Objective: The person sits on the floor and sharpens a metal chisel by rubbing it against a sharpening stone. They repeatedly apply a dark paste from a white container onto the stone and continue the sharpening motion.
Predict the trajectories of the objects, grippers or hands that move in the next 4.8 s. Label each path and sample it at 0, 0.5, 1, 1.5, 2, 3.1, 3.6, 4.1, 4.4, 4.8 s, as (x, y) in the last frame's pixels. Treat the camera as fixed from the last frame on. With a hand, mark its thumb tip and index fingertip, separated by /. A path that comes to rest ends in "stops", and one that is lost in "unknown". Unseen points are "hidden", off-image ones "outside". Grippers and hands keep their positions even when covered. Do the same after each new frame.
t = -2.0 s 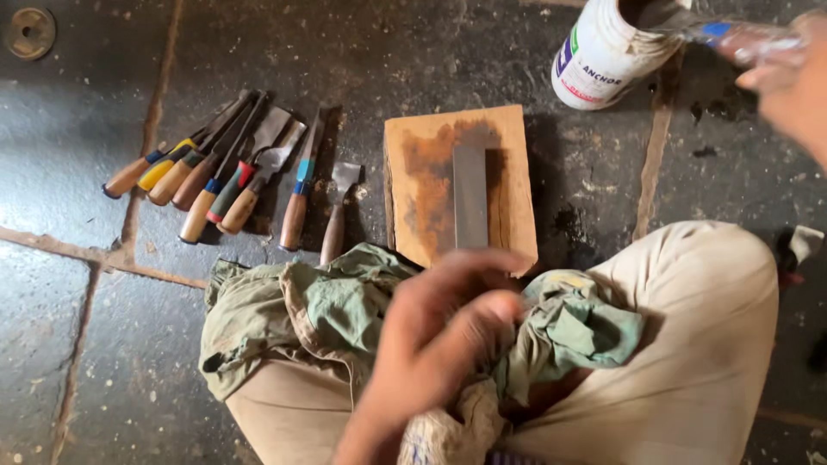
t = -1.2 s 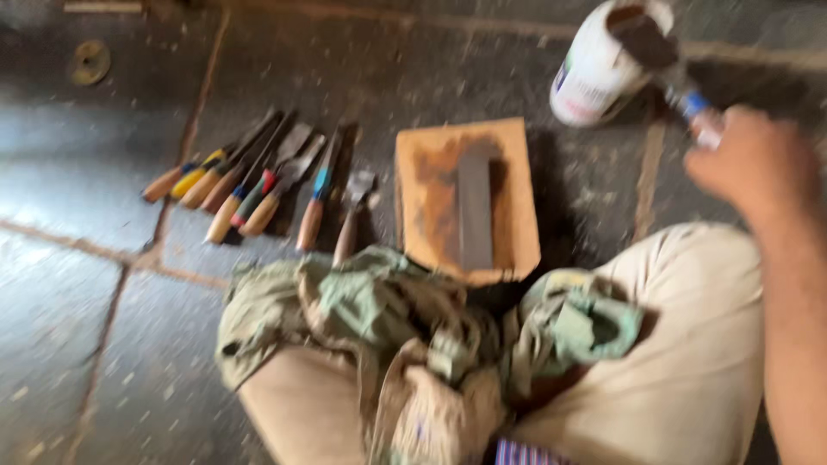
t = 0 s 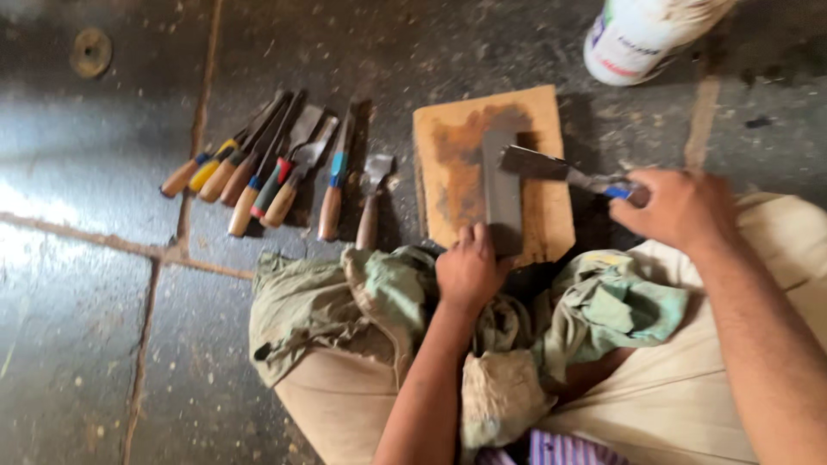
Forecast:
wide chisel with blue-banded brown handle: (592, 182) (609, 178) (611, 187) (602, 187) (602, 181) (610, 148) (594, 178) (586, 176) (594, 180) (572, 187)
left hand: (511, 257)/(481, 231) (524, 250)/(492, 223) (534, 228)/(542, 186) (541, 251)/(525, 186) (540, 252)/(514, 180) (544, 229)/(516, 148) (544, 265)/(518, 187) (535, 262)/(513, 187) (532, 259)/(515, 192) (517, 288)/(504, 215)
right hand: (618, 207)/(634, 176) (649, 184)/(651, 168) (651, 205)/(652, 179) (646, 210)/(635, 180) (553, 211)/(563, 159) (544, 175)/(554, 124) (550, 203)/(560, 172) (537, 206)/(548, 162) (561, 215)/(567, 194) (534, 187)/(553, 144)

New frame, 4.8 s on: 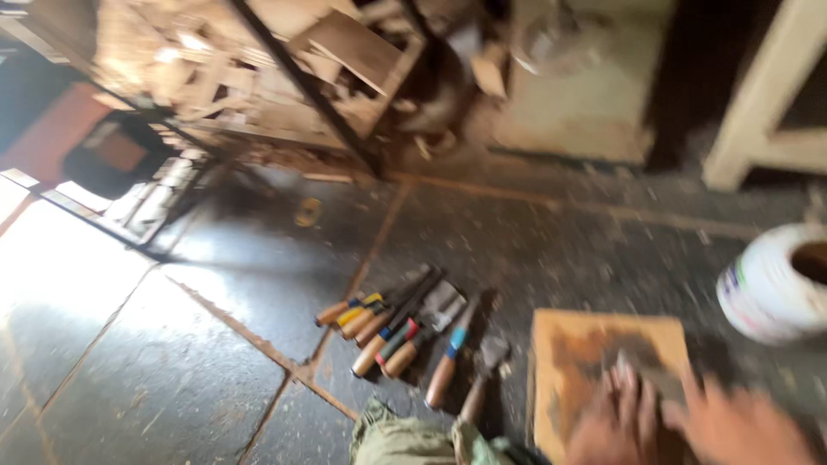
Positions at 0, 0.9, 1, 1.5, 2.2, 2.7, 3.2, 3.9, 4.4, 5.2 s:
wide chisel with blue-banded brown handle: (711, 403) (701, 456) (702, 390) (691, 351) (717, 451) (723, 399) (755, 357) (753, 409) (745, 410) (740, 375)
left hand: outside/(631, 413) outside/(601, 422) (617, 453)/(602, 378) (610, 388)/(597, 322) outside/(617, 438) outside/(625, 384) (642, 411)/(646, 332) (637, 454)/(642, 381) (620, 453)/(641, 388) (631, 450)/(626, 356)
right hand: (662, 391)/(684, 352) (629, 453)/(651, 409) (632, 406)/(660, 376) (624, 346)/(658, 317) (647, 458)/(666, 409) (648, 410)/(677, 371) (675, 367)/(688, 324) (688, 432)/(698, 370) (705, 437)/(703, 378) (664, 395)/(679, 345)

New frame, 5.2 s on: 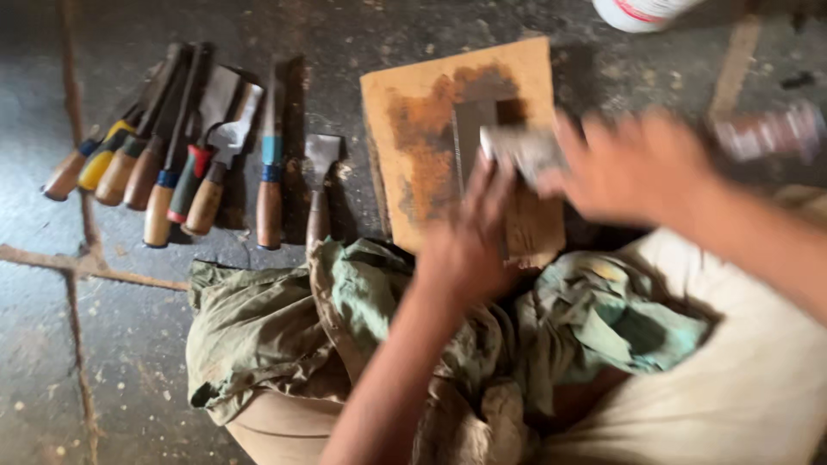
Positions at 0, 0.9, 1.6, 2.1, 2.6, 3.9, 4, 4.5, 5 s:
wide chisel with blue-banded brown handle: (640, 145) (631, 97) (635, 219) (630, 211) (630, 195) (681, 278) (695, 304) (656, 330) (594, 294)
left hand: (518, 257)/(511, 156) (516, 207)/(501, 112) (536, 322)/(515, 239) (531, 322)/(511, 232) (545, 314)/(520, 211) (504, 408)/(476, 347) (497, 436)/(469, 372) outside/(454, 411) outside/(530, 449)
right hand: (552, 188)/(570, 114) (547, 125)/(557, 63) (557, 239)/(569, 192) (547, 246)/(567, 179) (552, 232)/(581, 163) (590, 281)/(632, 220) (601, 292)/(650, 233) (560, 326)/(619, 251) (563, 303)/(558, 305)

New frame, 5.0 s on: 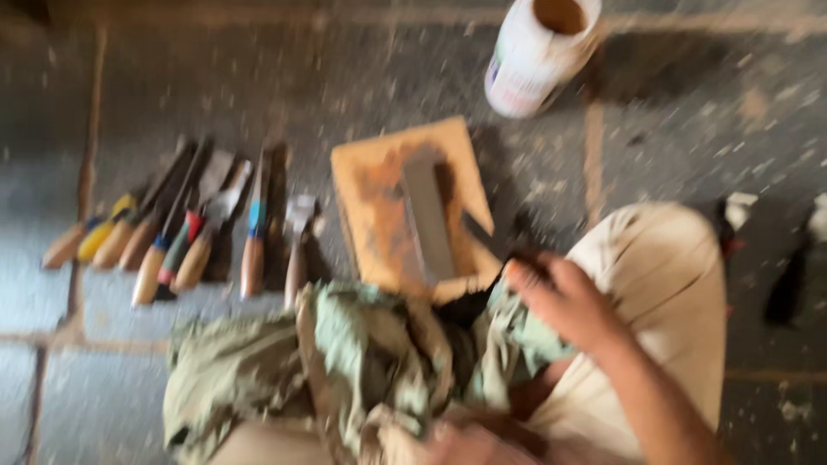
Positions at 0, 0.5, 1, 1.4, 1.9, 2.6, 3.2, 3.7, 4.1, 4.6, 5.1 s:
wide chisel with blue-banded brown handle: (530, 265) (537, 271) (532, 284) (545, 283) (545, 177) (517, 128) (514, 173) (521, 162) (526, 200) (513, 192) (518, 199)
left hand: (508, 415)/(490, 375) (546, 352)/(531, 303) (522, 284)/(474, 215) (480, 279)/(416, 229) (471, 248)/(437, 197) (476, 224)/(430, 155) (444, 245)/(432, 184) (475, 242)/(435, 166) (485, 273)/(441, 199) (476, 273)/(436, 209) (486, 267)/(433, 201)
right hand: (506, 271)/(505, 282) (556, 228)/(497, 264) (557, 245)/(517, 289) (568, 246)/(514, 284) (497, 211)/(494, 152) (467, 178)/(480, 123) (461, 212)/(474, 159) (469, 196)/(482, 148) (473, 234)/(481, 180) (463, 236)/(472, 178) (465, 228)/(491, 189)

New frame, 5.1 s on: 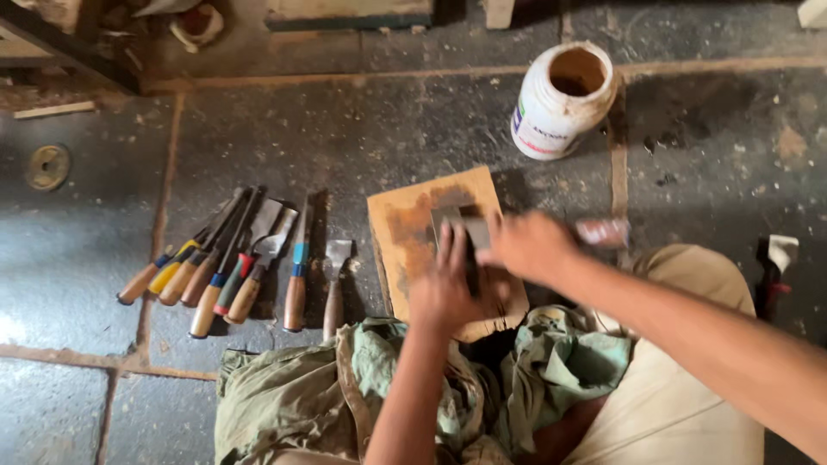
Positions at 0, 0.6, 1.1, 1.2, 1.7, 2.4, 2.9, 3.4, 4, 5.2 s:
wide chisel with blue-banded brown handle: (532, 234) (535, 232) (536, 240) (544, 276) (522, 222) (532, 200) (536, 220) (536, 216) (550, 274) outside
left hand: (504, 297)/(453, 237) (505, 314)/(461, 250) (511, 324)/(464, 255) (510, 329)/(468, 254) (495, 273)/(455, 224) (500, 270)/(452, 207) (479, 282)/(464, 227) (510, 288)/(463, 222) (517, 351)/(475, 286) (458, 369)/(441, 353)
right hand: (484, 262)/(507, 226) (489, 276)/(505, 233) (487, 271)/(504, 230) (494, 300)/(501, 246) (475, 252)/(499, 215) (482, 242)/(499, 192) (486, 261)/(501, 210) (487, 251)/(506, 212) (487, 236)/(501, 206) (612, 48)/outside

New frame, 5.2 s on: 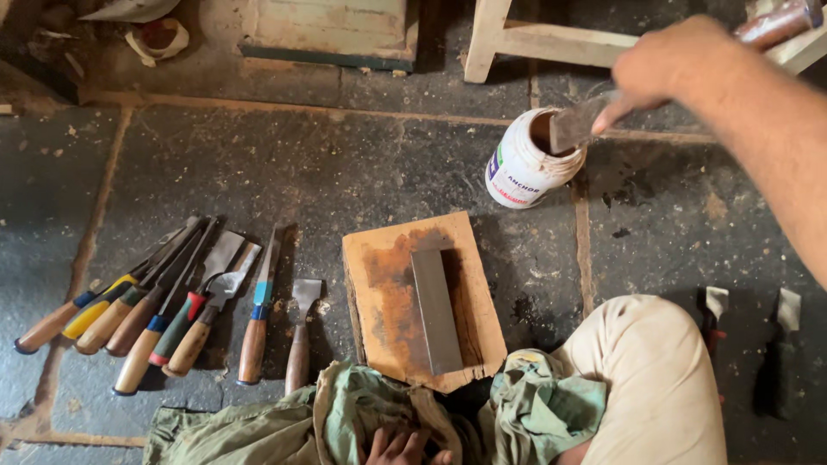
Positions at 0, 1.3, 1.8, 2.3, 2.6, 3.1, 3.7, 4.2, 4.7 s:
wide chisel with blue-banded brown handle: (653, 85) (625, 191) (585, 284) (517, 330) (507, 330) (530, 320) (510, 299) (511, 294) (513, 283)
left hand: (446, 448)/(423, 430) outside/(429, 446) outside/(355, 442) (498, 401)/(472, 336) (491, 392)/(467, 329) (495, 373)/(480, 321) (512, 269)/(496, 276) (497, 259)/(493, 263) (485, 256)/(483, 254)
right hand: (599, 139)/(639, 97) (650, 239)/(678, 233) (604, 322)/(624, 292) (562, 349)/(553, 321) (534, 348)/(527, 302) (496, 327)/(481, 295) (533, 313)/(536, 299) (526, 313)/(534, 300) (521, 298)/(529, 293)

